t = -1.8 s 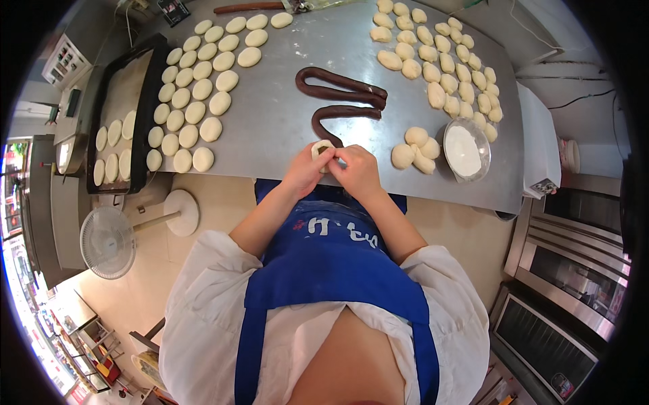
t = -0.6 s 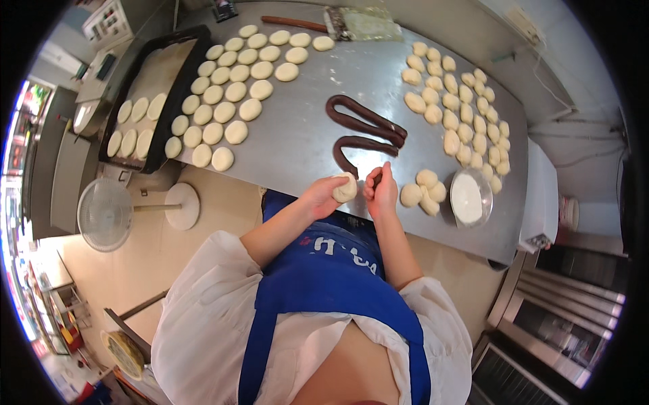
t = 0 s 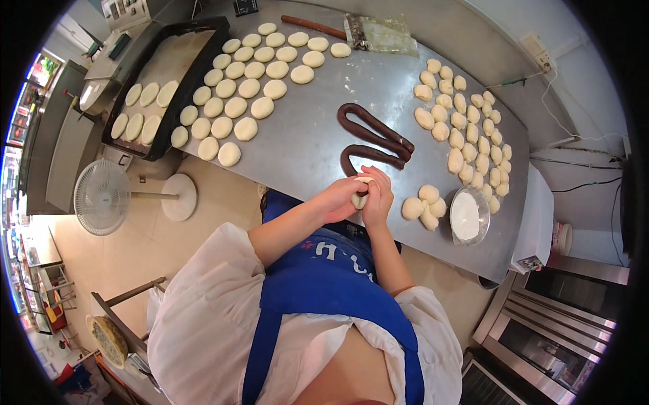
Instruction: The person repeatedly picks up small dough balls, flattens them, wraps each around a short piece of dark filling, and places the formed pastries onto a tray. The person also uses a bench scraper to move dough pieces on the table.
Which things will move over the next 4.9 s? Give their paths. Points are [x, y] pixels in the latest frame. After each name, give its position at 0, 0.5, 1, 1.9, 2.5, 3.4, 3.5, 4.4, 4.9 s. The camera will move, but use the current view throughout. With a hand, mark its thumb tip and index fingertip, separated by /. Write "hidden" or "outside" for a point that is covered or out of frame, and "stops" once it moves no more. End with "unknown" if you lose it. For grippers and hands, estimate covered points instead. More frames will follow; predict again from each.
white dough ball: [360, 194] [368, 167] [376, 175] [390, 188] [457, 190] [355, 182] [340, 181] [308, 175] [294, 172]
short piece of dark filling: [361, 192] [370, 167] hidden hidden hidden hidden hidden hidden hidden
left hand: [368, 184]/[378, 181] [370, 171]/[374, 159] [363, 161]/[373, 163] [369, 166]/[385, 184] [368, 177]/[374, 183] [325, 149]/[347, 155] [330, 151]/[347, 161] [326, 150]/[316, 121] [316, 148]/[308, 118]
right hand: [371, 182]/[361, 176] [381, 166]/[370, 160] [367, 175]/[359, 177] [391, 182]/[388, 175] [466, 187]/[461, 185] [341, 165]/[333, 151] [344, 169]/[336, 155] [373, 208]/[381, 195] [373, 206]/[379, 197]

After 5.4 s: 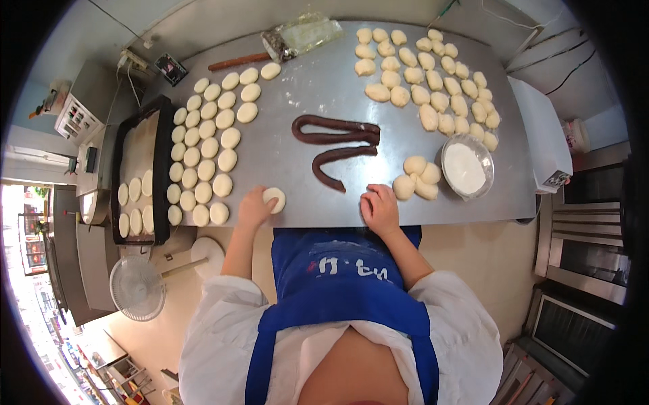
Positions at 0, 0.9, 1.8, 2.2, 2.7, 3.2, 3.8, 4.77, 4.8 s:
white dough ball: [273, 199] [280, 198] [294, 63] stops
white dough ball: [415, 165] [415, 165] [415, 165] [410, 163] [424, 164] [343, 179] [330, 169] hidden hidden
left hand: [279, 200]/[266, 193] [283, 183]/[275, 174] [296, 77]/[287, 78] [294, 188]/[293, 180] [339, 216]/[342, 207] [333, 164]/[349, 159] [337, 165]/[346, 154] [318, 171]/[341, 166] [320, 171]/[342, 166]
right hand: [365, 201]/[367, 197] [366, 202]/[368, 201] [363, 210]/[364, 204] [408, 169]/[406, 158] [423, 166]/[424, 158] [361, 177]/[361, 165] [349, 172]/[340, 163] [332, 183]/[331, 187] [334, 182]/[334, 187]

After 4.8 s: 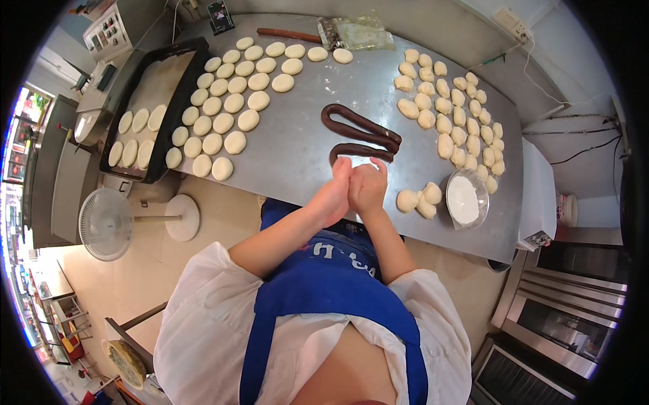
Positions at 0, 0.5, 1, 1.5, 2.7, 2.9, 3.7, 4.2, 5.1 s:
white dough ball: hidden hidden [334, 201] [340, 200] [334, 184] [339, 185] [352, 187] [357, 174] hidden
short piece of dark filling: hidden hidden hidden hidden [371, 180] [385, 185] [352, 185] hidden hidden
left hand: [344, 157]/[363, 160] [327, 155]/[348, 160] [339, 190]/[344, 190] [343, 208]/[346, 173] [335, 174]/[342, 175] [338, 173]/[349, 177] [350, 176]/[363, 177] [359, 170]/[367, 159] [351, 158]/[356, 151]
right hand: [353, 172]/[349, 177] [339, 170]/[337, 157] [360, 162]/[342, 174] [345, 181]/[352, 180] [383, 167]/[373, 171] [390, 168]/[379, 173] [364, 188]/[371, 173] [362, 166]/[355, 164] [366, 146]/[360, 149]

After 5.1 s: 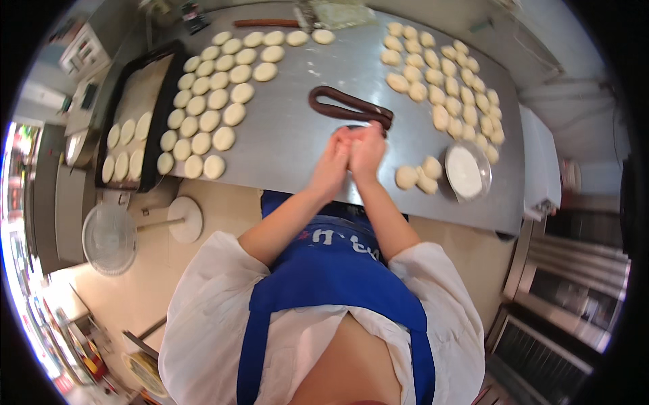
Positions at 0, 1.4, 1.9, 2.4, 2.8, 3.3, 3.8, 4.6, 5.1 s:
white dough ball: hidden [384, 113] [339, 83] [321, 137] [314, 148] [304, 161] [294, 163] [279, 167] [272, 168]
left hand: [344, 140]/[349, 132] [319, 159]/[330, 160] [306, 145]/[317, 145] [307, 123]/[329, 123] [318, 134]/[340, 137] [296, 142]/[311, 141] [310, 156]/[292, 126] [294, 138]/[274, 115] [276, 174]/[265, 171]
right hand: [358, 126]/[353, 129] [387, 110]/[387, 108] [337, 77]/[339, 77] [326, 129]/[319, 122] [329, 145]/[326, 133] [307, 153]/[310, 127] [357, 182]/[367, 164] [352, 179]/[364, 163] [355, 180]/[361, 170]

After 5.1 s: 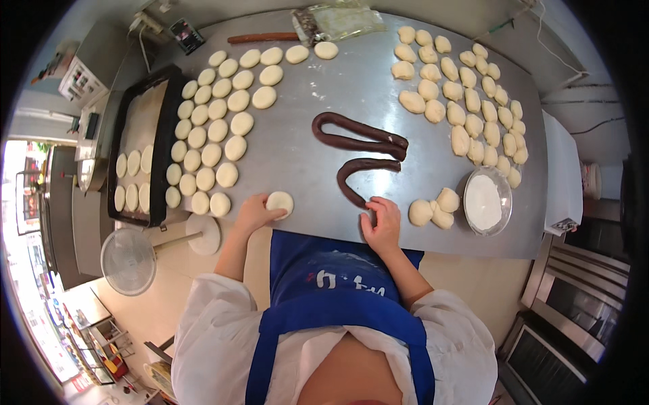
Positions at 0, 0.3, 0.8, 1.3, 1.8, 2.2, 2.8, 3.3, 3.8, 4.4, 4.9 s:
white dough ball: [279, 205] [308, 111] [357, 52] stops
white dough ball: [447, 199] [447, 199] [445, 199] [444, 197] [396, 200] [358, 196] [362, 197] [356, 197] [346, 203] [335, 209] [328, 220]
left hand: [283, 210]/[272, 205] [311, 112]/[304, 109] [363, 74]/[361, 62] [335, 218]/[336, 210] [367, 183]/[390, 193] [360, 190]/[370, 181] [362, 189]/[375, 181] [355, 188]/[366, 177] [351, 196]/[356, 178] [313, 185]/[343, 179] [337, 219]/[339, 207]
right hand: [365, 216]/[371, 205] [364, 219]/[368, 211] [435, 210]/[446, 195] [439, 197]/[448, 194] [388, 205]/[402, 206] [352, 195]/[354, 183] [370, 190]/[364, 174] [367, 190]/[353, 179] [362, 188]/[358, 197] [333, 199]/[324, 191] [359, 200]/[369, 193]

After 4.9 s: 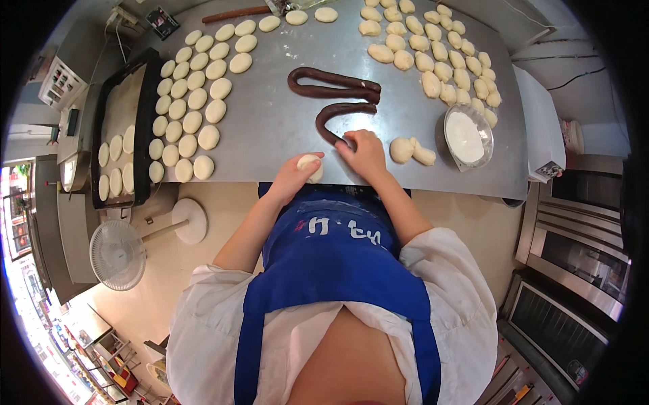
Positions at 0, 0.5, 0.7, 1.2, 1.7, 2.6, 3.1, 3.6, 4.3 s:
white dough ball: [310, 167] [313, 161] [314, 158] [317, 151] [323, 154] [320, 146] [328, 144] [344, 145] hidden
short piece of dark filling: hidden hidden [340, 145] [354, 142] [366, 135] [319, 138] hidden hidden hidden
left hand: [319, 163]/[320, 155] [331, 173]/[331, 136] [328, 175]/[330, 137] [319, 139]/[325, 135] [318, 140]/[331, 140] [314, 131]/[325, 130] [329, 131]/[339, 129] [351, 140]/[360, 133] [334, 127]/[345, 119]
right hand: [338, 144]/[348, 138] [335, 145]/[342, 142] [335, 146]/[343, 146] [360, 122]/[356, 136] [373, 120]/[357, 127] [337, 147]/[339, 144] [339, 139]/[334, 133] [350, 134]/[339, 129] [332, 126]/[325, 125]

